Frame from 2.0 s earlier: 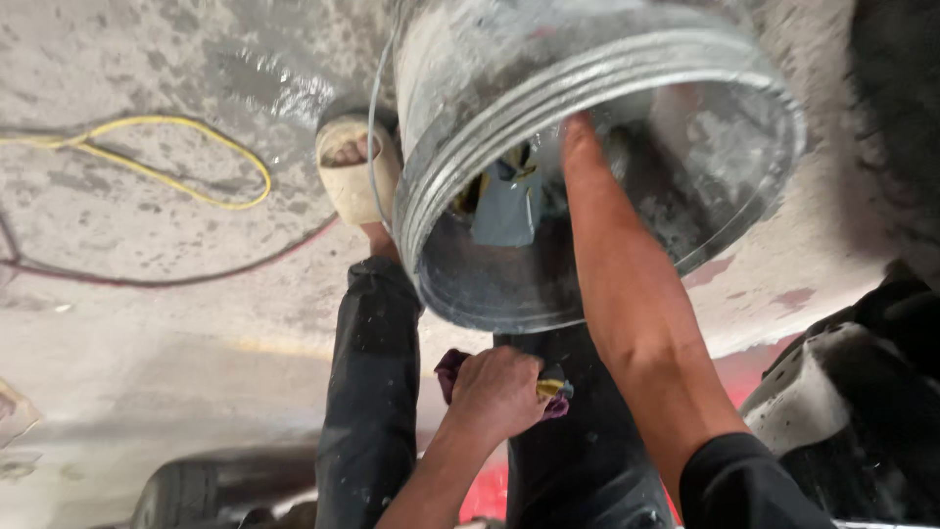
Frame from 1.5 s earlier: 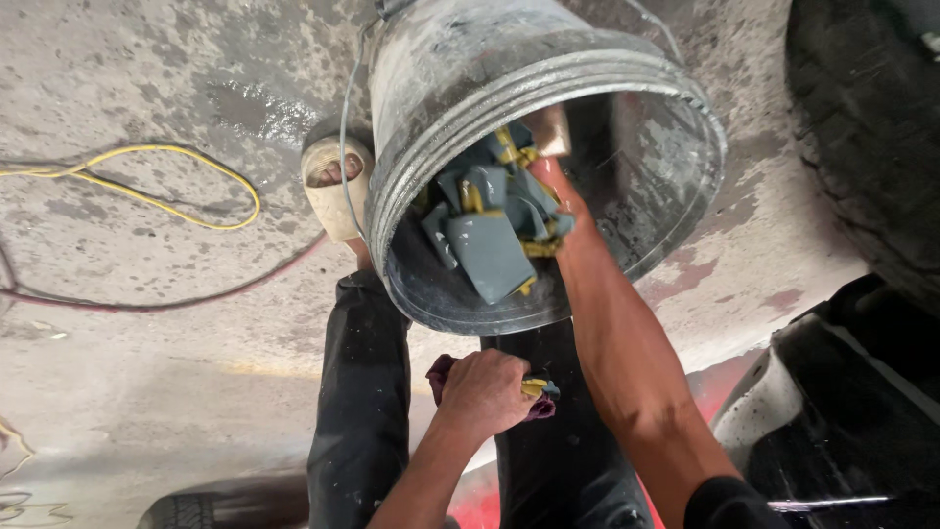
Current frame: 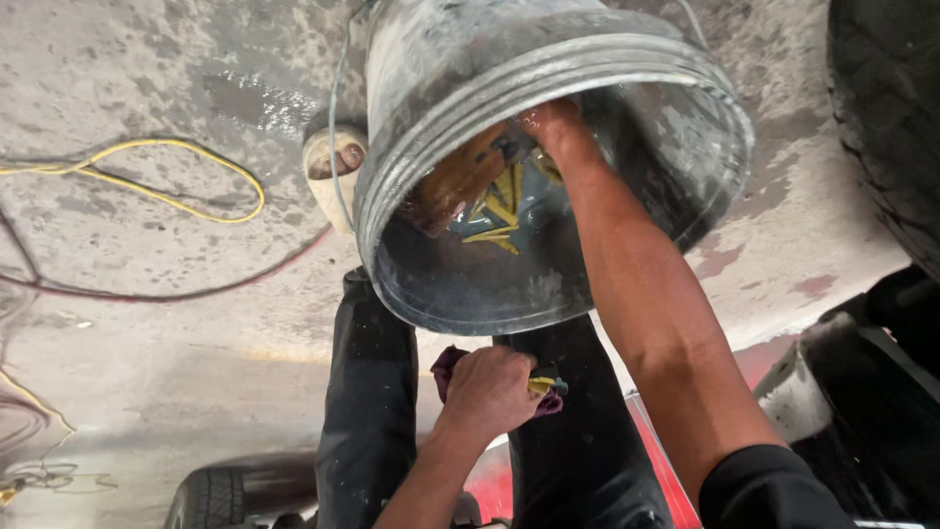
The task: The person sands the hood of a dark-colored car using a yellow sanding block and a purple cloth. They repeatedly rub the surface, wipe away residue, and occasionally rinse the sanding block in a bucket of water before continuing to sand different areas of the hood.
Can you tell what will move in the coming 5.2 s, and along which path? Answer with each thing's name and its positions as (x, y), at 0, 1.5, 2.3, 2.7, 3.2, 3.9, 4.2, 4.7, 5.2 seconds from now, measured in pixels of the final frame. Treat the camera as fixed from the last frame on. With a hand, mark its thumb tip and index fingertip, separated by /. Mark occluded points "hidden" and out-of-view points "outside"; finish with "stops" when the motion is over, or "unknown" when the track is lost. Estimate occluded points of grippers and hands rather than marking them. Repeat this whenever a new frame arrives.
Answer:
gray sandpaper sheet with yellow edge: hidden hidden hidden hidden hidden hidden hidden (514, 197) (576, 173)
clump of gray and yellow sandpaper pieces: (499, 203) (481, 187) (551, 215) (485, 196) (482, 187) (514, 199) (506, 196) (460, 185) (482, 172)
left hand: (538, 389)/(525, 381) (544, 383)/(530, 378) (552, 382)/(534, 376) (549, 379)/(535, 366) (541, 390)/(529, 384) (548, 385)/(533, 375) (548, 384)/(534, 375) (546, 382)/(533, 373) (556, 382)/(540, 375)
right hand: (503, 98)/(508, 83) (513, 93)/(511, 85) (580, 268)/(564, 206) (469, 310)/(480, 211) (516, 50)/(522, 26) (540, 148)/(532, 132) (535, 169)/(533, 146) (499, 106)/(507, 67) (622, 160)/(615, 164)

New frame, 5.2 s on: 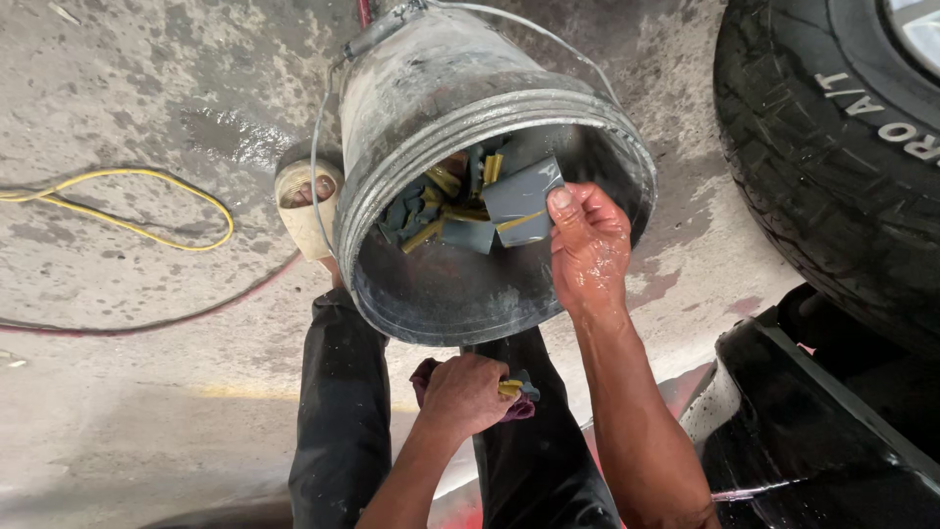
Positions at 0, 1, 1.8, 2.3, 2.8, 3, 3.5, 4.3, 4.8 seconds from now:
purple cloth bunched with sandpaper: (476, 391) (502, 381) (427, 210) (427, 210) (427, 210) (427, 210) hidden hidden hidden
gray sandpaper sheet with yellow edge: (524, 201) (540, 212) (494, 325) (472, 192) (470, 175) (506, 297) hidden outside outside
left hand: (515, 394)/(500, 389) (506, 365)/(506, 351) (479, 313)/(468, 323) (462, 149)/(454, 122) (426, 131)/(444, 117) (486, 247)/(532, 225) unknown
right hand: (560, 190)/(555, 194) (558, 246)/(564, 214) (498, 317)/(482, 290) (486, 107)/(482, 101) (527, 141)/(482, 132) (579, 269)/(539, 266) unknown

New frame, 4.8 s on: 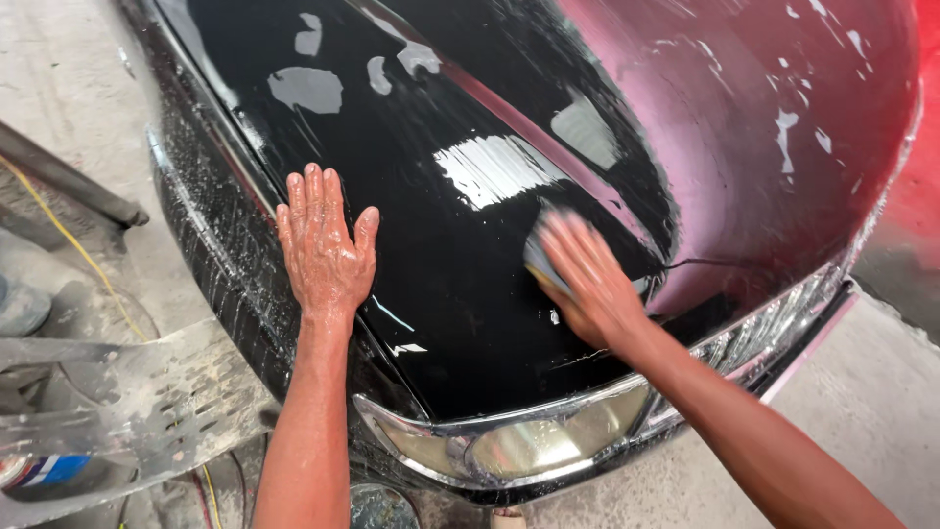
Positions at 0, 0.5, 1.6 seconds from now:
gray sandpaper sheet with yellow edge: (552, 253) (396, 70) (645, 284)
left hand: (375, 210)/(329, 172) (376, 212)/(331, 174) (363, 232)/(336, 210)
right hand: (542, 283)/(541, 229) (397, 104)/(399, 66) (617, 301)/(634, 251)

